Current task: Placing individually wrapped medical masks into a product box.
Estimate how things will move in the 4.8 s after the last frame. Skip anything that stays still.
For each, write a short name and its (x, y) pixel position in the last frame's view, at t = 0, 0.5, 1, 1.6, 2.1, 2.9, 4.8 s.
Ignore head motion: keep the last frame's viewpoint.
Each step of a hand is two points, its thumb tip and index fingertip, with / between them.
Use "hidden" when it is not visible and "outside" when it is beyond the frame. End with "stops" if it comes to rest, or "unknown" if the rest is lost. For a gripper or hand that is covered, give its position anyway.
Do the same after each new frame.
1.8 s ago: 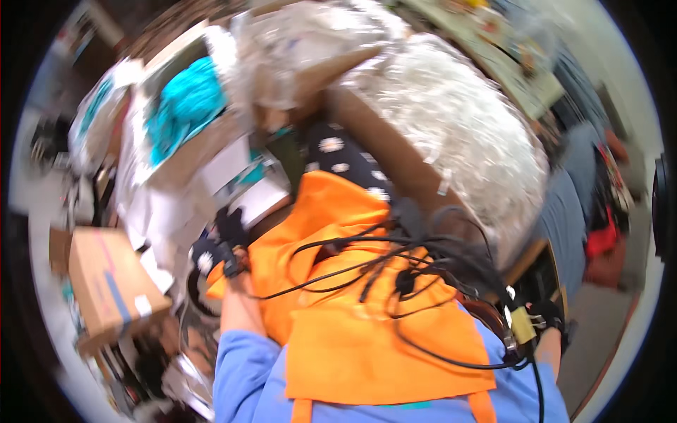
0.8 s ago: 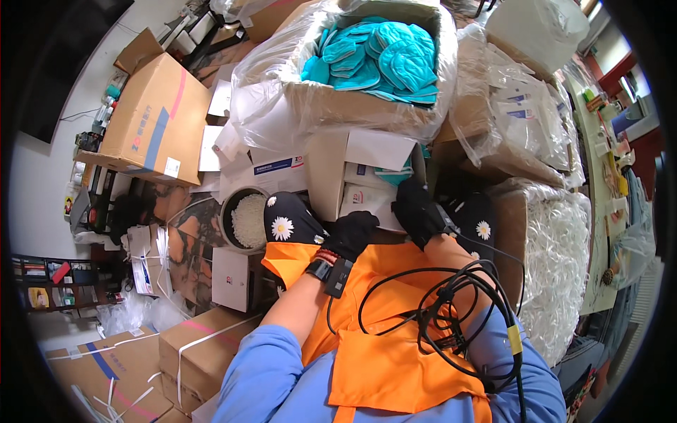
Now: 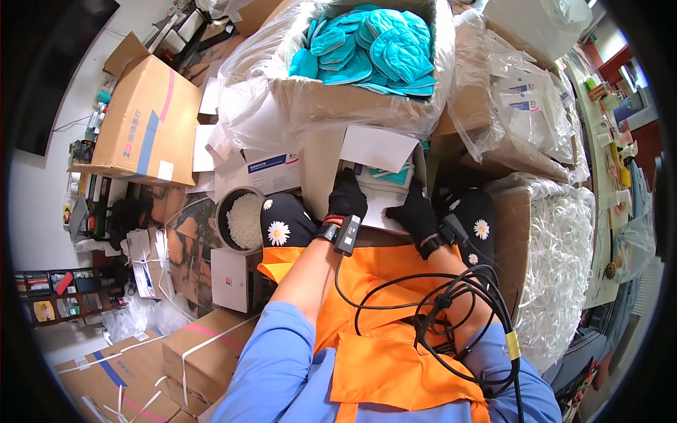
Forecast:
left hand: (359, 191)/(351, 174) (353, 185)/(352, 177) (354, 230)/(349, 219) (371, 187)/(365, 190) (371, 222)/(363, 220) (240, 263)/(239, 264) (202, 295)/(201, 297)
right hand: (386, 213)/(410, 181) (401, 202)/(409, 189) (380, 240)/(382, 225) (403, 206)/(403, 198) (402, 229)/(402, 226) (404, 219)/(407, 215) (405, 223)/(407, 217)

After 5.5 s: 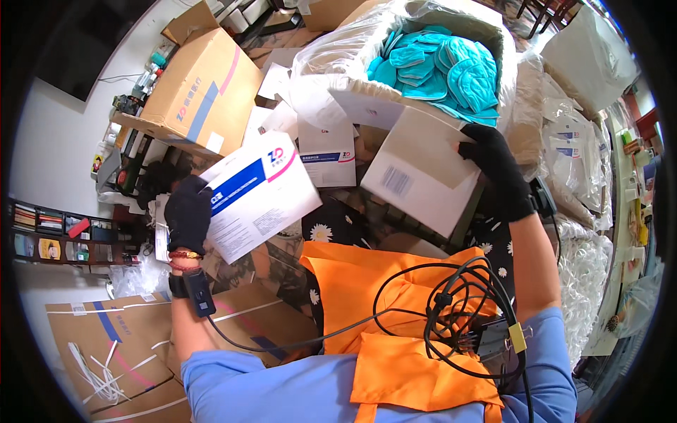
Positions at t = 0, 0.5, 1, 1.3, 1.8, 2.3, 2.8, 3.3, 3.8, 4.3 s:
open white product box: (421, 167) (501, 218) (549, 223) (545, 217) (547, 230) (546, 234) (478, 199) (469, 227) (468, 242) (475, 232)
closed white product box: (257, 196) (313, 179) (411, 199) (419, 195) (431, 185) (442, 187) (399, 199) hidden hidden hidden
clear and white mask wrapper: hidden hidden hidden hidden hidden hidden hidden (455, 242) (451, 258) (448, 260)
left hand: (204, 195)/(199, 191) (304, 162)/(300, 153) (440, 183)/(437, 182) (491, 216)/(483, 198) (432, 239)/(426, 232) (419, 206)/(421, 204) (400, 229)/(401, 225) (398, 279)/(392, 278) (455, 186)/(480, 165) (471, 159)/(471, 141)
right hand: (454, 155)/(456, 136) (514, 275)/(514, 267) (575, 264)/(580, 256) (578, 249)/(582, 244) (570, 263)/(577, 256) (568, 269)/(576, 258) (492, 249)/(489, 241) (462, 296)/(460, 282) (444, 311)/(442, 299) (443, 311)/(441, 300)

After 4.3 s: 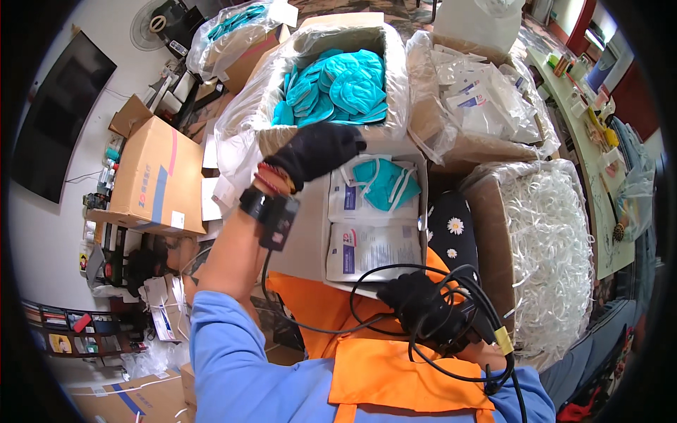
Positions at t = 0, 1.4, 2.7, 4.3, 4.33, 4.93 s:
clear and white mask wrapper: (373, 252) (363, 250) (377, 244) (380, 241) stops
left hand: (360, 156)/(358, 140) (337, 206)/(335, 186) (360, 208)/(363, 209) (374, 223)/(373, 214) (374, 224)/(374, 215) (377, 222)/(381, 207)
right hand: (395, 302)/(388, 291) (395, 257)/(389, 244) (368, 218)/(374, 217) (384, 197)/(393, 196) (383, 198)/(392, 196) (377, 212)/(373, 201)

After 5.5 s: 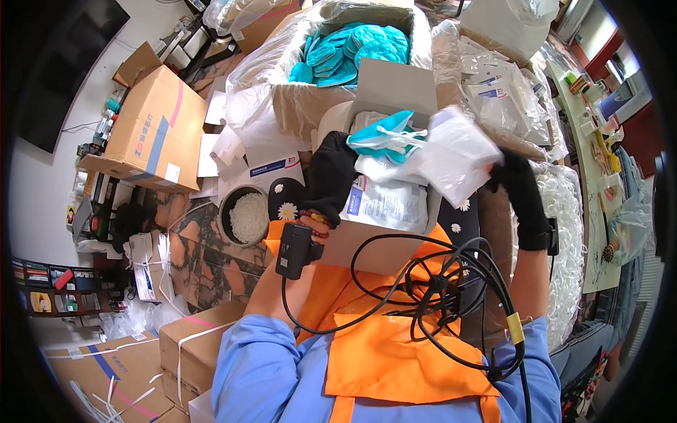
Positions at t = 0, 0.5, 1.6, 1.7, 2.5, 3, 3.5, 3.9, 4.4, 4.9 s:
clear and white mask wrapper: (455, 155) (530, 98) (541, 116) (541, 116) hidden hidden hidden hidden hidden hidden
clear and white mask wrapper: (387, 203) (387, 203) (387, 203) (387, 203) (376, 203) (385, 194) (393, 201) (379, 206) (384, 199) (403, 197)
teal folded mask: hidden hidden hidden hidden hidden (394, 190) (393, 204) (393, 202) (392, 201) (406, 198)
left hand: (357, 150)/(356, 146) (364, 160)/(355, 138) (399, 227)/(399, 219) (407, 238)/(406, 228) (343, 174)/(349, 163) (361, 176)/(366, 164) (376, 169)/(373, 170) (380, 169)/(376, 173) (363, 153)/(355, 161) (384, 158)/(383, 148)
right hand: (492, 164)/(486, 156) (548, 102)/(540, 97) (469, 312)/(467, 289) (475, 292)/(470, 261) (386, 224)/(381, 192) (414, 175)/(411, 165) (385, 185)/(386, 175) (381, 199)/(378, 199) (413, 200)/(411, 196) (431, 173)/(433, 165)

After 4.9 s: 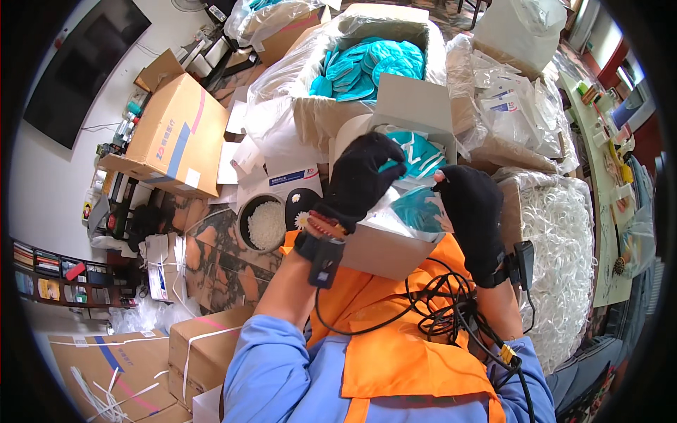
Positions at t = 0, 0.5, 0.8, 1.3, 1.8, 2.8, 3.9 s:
clear and white mask wrapper: (415, 206) (418, 205) (420, 209) (422, 180) (478, 134) (521, 96) (490, 93)
teal folded mask: (418, 208) (419, 210) (421, 214) (415, 182) (463, 130) (410, 149) (405, 147)
clear and white mask wrapper: hidden hidden hidden hidden (404, 208) (404, 208) (401, 192)
left hand: (398, 170)/(398, 160) (412, 198)/(413, 189) (417, 199)/(413, 188) (416, 186)/(409, 164) (397, 147)/(393, 138) (373, 156)/(373, 139) (370, 176)/(374, 160)
right hand: (442, 184)/(443, 176) (438, 174)/(438, 169) (424, 182)/(422, 170) (459, 174)/(461, 178) (520, 146)/(516, 148) (545, 111)/(540, 105) (423, 174)/(416, 164)

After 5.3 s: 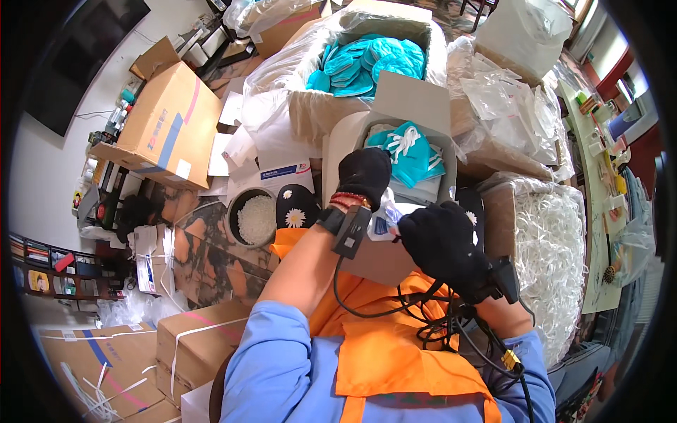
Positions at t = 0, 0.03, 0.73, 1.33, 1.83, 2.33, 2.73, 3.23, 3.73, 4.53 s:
clear and white mask wrapper: (391, 215) (392, 213) (404, 155) (433, 178) (458, 200) (396, 148) (417, 134) (431, 149) (421, 162) (486, 136)
teal folded mask: hidden hidden (421, 170) hidden hidden hidden hidden (429, 149) (415, 148) (433, 161)
clear and white mask wrapper: hidden hidden (400, 207) (395, 213) (393, 200) (410, 188) (410, 155) (415, 192) (422, 189) (485, 149)
teal folded mask: hidden hidden hidden (397, 213) (401, 193) (405, 173) (408, 155) (411, 195) (409, 198) (405, 181)
left hand: (386, 164)/(381, 165) (382, 162)/(378, 164) (365, 221)/(374, 196) (393, 183)/(389, 184) (382, 157)/(376, 159) (416, 197)/(416, 153) (389, 166)/(390, 148) (339, 132)/(354, 117) (377, 157)/(377, 129) (387, 182)/(384, 164)
right hand: (404, 239)/(406, 234) (407, 236)/(410, 233) (437, 163)/(420, 158) (394, 193)/(395, 190) (400, 222)/(400, 219) (421, 174)/(423, 157) (448, 181)/(457, 145) (464, 191)/(459, 184) (487, 185)/(478, 176) (524, 150)/(517, 153)

